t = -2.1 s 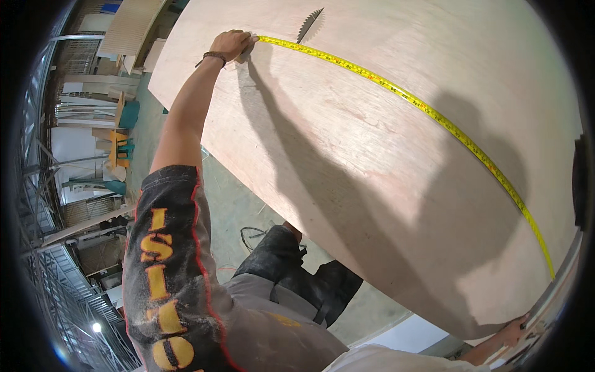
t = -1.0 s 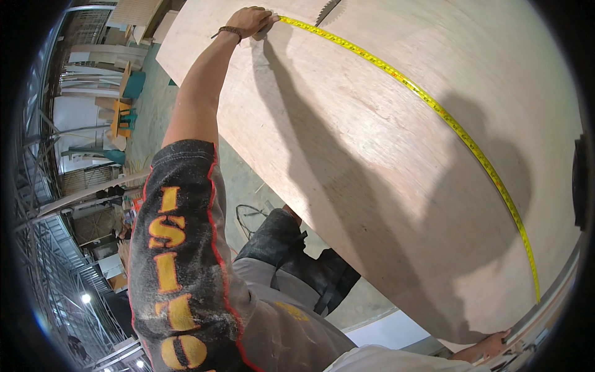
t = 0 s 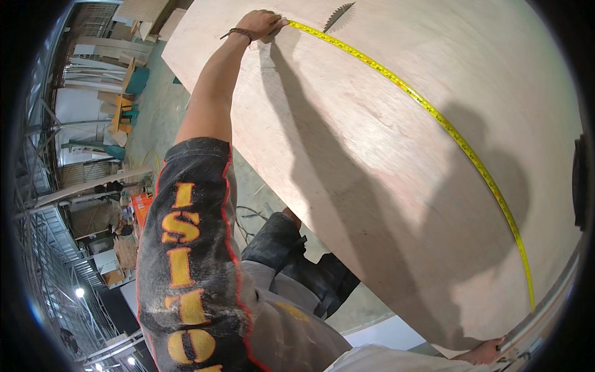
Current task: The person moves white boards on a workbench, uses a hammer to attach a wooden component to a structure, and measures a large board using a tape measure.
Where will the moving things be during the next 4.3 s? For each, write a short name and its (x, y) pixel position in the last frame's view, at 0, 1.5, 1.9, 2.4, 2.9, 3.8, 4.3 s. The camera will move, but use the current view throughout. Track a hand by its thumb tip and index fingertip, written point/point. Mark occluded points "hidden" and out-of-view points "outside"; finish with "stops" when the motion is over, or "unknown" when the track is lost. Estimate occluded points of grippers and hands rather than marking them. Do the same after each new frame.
yellow tape measure: (278, 22) (248, 217) (299, 336) outside outside outside (458, 359)
long wooden saw fence with metal edge: hidden (525, 289) (534, 264) stops
left hand: (285, 22)/(273, 23) (261, 216)/(259, 215) (319, 327)/(318, 327) (367, 363)/(367, 362) outside outside/(447, 360) (480, 354)/(486, 338)
right hand: (506, 334)/(500, 348) (444, 369)/(452, 361) outside unknown

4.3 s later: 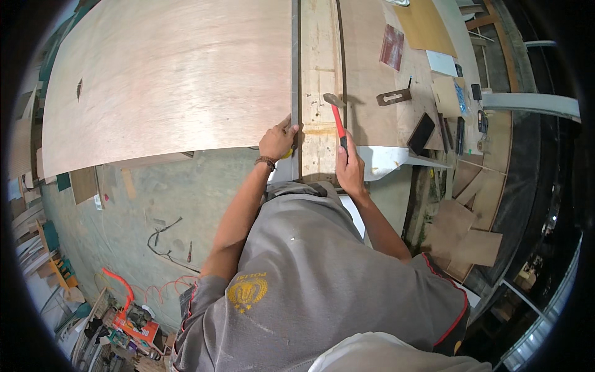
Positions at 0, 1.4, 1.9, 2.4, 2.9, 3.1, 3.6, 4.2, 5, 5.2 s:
yellow tape measure: (288, 153) hidden hidden hidden (343, 117) (363, 118) hidden hidden (327, 254) (327, 254)
red and black hammer: (338, 121) outside outside (353, 2) (361, 44) (361, 44) hidden hidden hidden hidden
left hand: (297, 126)/(290, 116) (296, 76)/(289, 72) (293, 76)/(286, 73) (295, 72)/(288, 67) (325, 90)/(309, 91) (356, 126)/(339, 115) (217, 208)/(226, 207) (230, 278)/(234, 271) (253, 294)/(256, 290) (254, 300)/(257, 297)
right hand: (340, 147)/(347, 128) outside outside (349, 25)/(357, 15) (338, 108)/(334, 105) (360, 115)/(365, 107) (286, 83)/(301, 77) (180, 295)/(176, 292) (211, 368)/(211, 366) outside

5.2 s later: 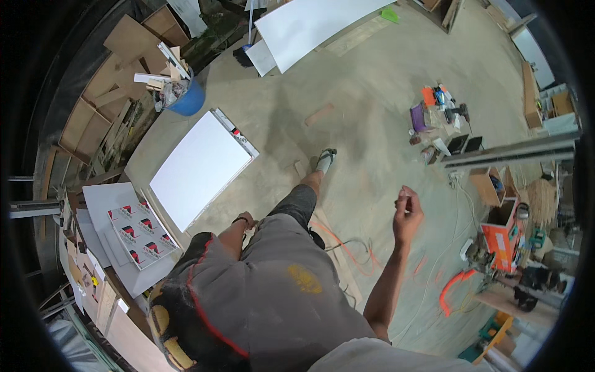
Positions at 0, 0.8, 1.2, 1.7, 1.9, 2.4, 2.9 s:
long white laminated board: (311, 24) (311, 24) (311, 24) (311, 24) (311, 24) (352, 5) (357, 5)
left hand: (256, 226)/(249, 226) (360, 66)/(354, 67) (375, 32)/(373, 36) outside/(372, 2) outside (358, 22)/(360, 24) (359, 22)/(355, 22)
right hand: (402, 194)/(403, 191) (421, 142)/(419, 147) (439, 37)/(440, 40) outside outside outside outside

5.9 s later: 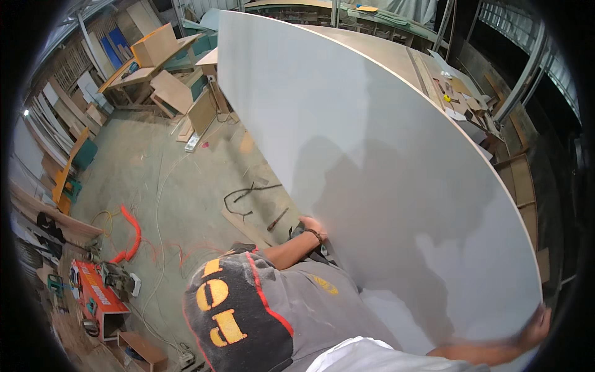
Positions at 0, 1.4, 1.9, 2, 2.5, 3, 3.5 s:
long white laminated board: (381, 186) (307, 83) (289, 76) (286, 74) (285, 52) (275, 49) (288, 59)
left hand: (307, 231)/(321, 220) (236, 106)/(244, 115) (227, 98)/(233, 110) (222, 94)/(228, 105) (214, 72)/(219, 85) (211, 70)/(210, 82) (212, 79)/(206, 89)

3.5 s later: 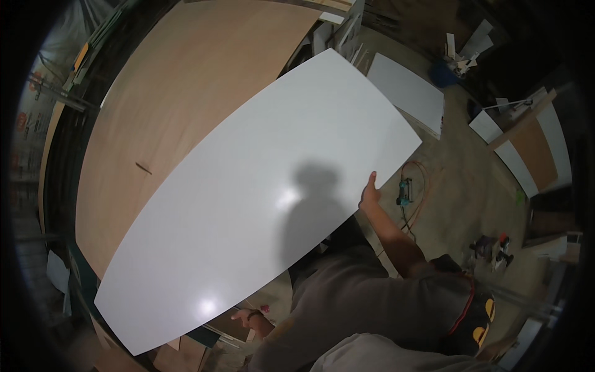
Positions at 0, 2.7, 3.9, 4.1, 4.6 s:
wooden sanding block with red sandpaper: hidden outside outside outside (335, 44)
long white laminated board: (260, 200) (309, 68) (309, 68) (328, 73) (311, 138)
right hand: (378, 171)/(372, 186) outside outside outside (340, 35)/(334, 44)

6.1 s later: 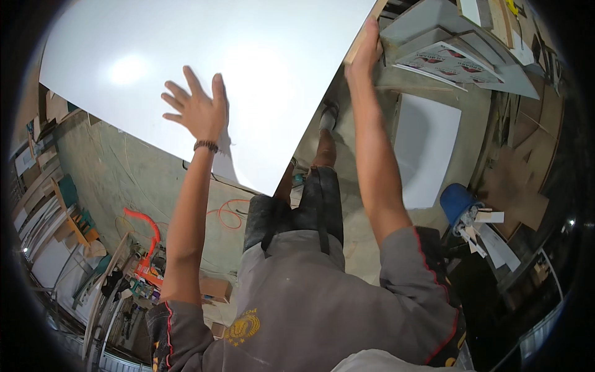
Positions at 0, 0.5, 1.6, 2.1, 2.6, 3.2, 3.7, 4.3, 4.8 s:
wooden sanding block with red sandpaper: (365, 31) (335, 102) (285, 175) (384, 1) (284, 219) (443, 101) (500, 24) (513, 22) (513, 22)
long white laminated board: (195, 60) (189, 92) (212, 57) (212, 46) (191, 48) (167, 53) (187, 30) (236, 34) (171, 49)
left hand: (222, 79)/(185, 70) (233, 86)/(198, 65) (228, 89)/(197, 73) (223, 89)/(194, 73) unknown
right hand: (363, 37)/(355, 36) (337, 105)/(325, 92) (282, 187)/(289, 171) outside (296, 189)/(279, 182) (456, 101)/(429, 73) (487, 12)/(490, 16) (330, 104)/(337, 98) (296, 152)/(292, 154)

